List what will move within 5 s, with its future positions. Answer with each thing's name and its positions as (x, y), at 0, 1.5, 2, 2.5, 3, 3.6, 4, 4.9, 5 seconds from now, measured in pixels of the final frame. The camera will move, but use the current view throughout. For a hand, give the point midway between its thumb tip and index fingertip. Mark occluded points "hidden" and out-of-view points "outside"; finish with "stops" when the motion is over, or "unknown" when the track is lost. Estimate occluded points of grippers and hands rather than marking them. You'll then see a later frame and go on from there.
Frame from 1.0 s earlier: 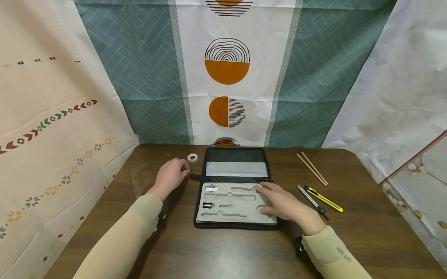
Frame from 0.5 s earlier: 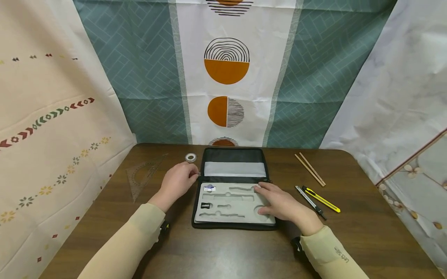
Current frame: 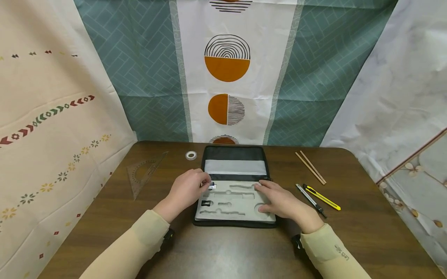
small lead tube with black cap: (211, 184) (228, 204) (228, 204) (227, 204) (227, 204) (229, 204) (228, 204) (224, 205) (224, 205)
left hand: (206, 186) (224, 204) (224, 203) (224, 203) (222, 202) (221, 204) (217, 208) (210, 191) (208, 189)

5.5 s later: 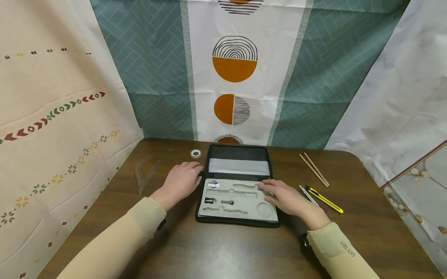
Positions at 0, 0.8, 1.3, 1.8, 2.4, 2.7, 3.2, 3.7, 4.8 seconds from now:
left hand: (198, 174) (192, 158) (192, 156) (194, 155) (197, 154) (197, 155) (196, 157) (195, 156) (197, 153)

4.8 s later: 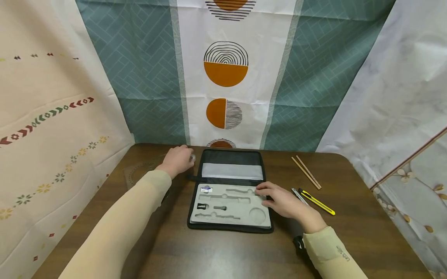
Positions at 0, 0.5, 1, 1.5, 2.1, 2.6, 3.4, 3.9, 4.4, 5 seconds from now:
small white tape roll: (191, 159) (204, 161) (222, 173) (236, 190) (253, 208) (260, 216) stops
left hand: (189, 157) (202, 161) (221, 174) (237, 191) (254, 210) (260, 217) (260, 217) (259, 220) (258, 223) (256, 224)

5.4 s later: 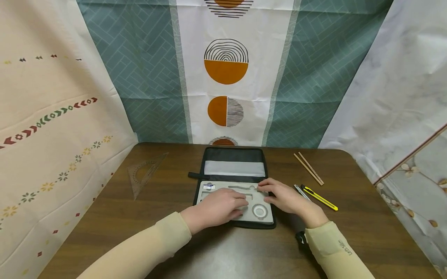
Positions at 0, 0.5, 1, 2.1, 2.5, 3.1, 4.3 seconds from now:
left hand: (243, 209) (220, 202) (206, 209) (202, 214) stops
right hand: (258, 195) (259, 195) (258, 195) (259, 194) (259, 194) (261, 193) (301, 197)

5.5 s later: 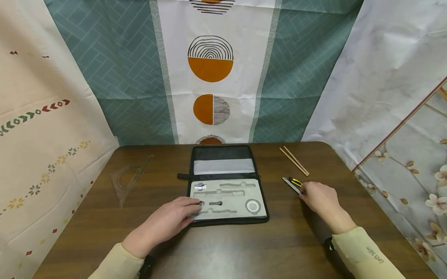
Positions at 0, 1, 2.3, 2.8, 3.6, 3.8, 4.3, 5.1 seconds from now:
silver and black drawing compass: (296, 190) (289, 185) (246, 191) (232, 199) (221, 209) (218, 211) stops
right hand: (300, 198) (293, 192) (252, 195) (238, 201) (227, 210) (225, 212) (221, 213) (220, 213)

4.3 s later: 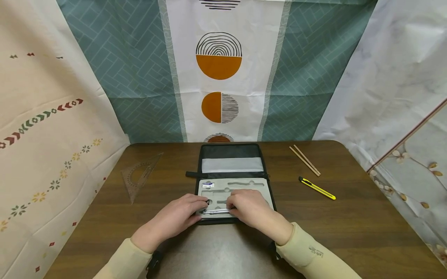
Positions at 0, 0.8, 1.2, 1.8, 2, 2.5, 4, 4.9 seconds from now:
right hand: (229, 212) (227, 212) (232, 213) (233, 212) (233, 212) (236, 212) (238, 211) (234, 213)

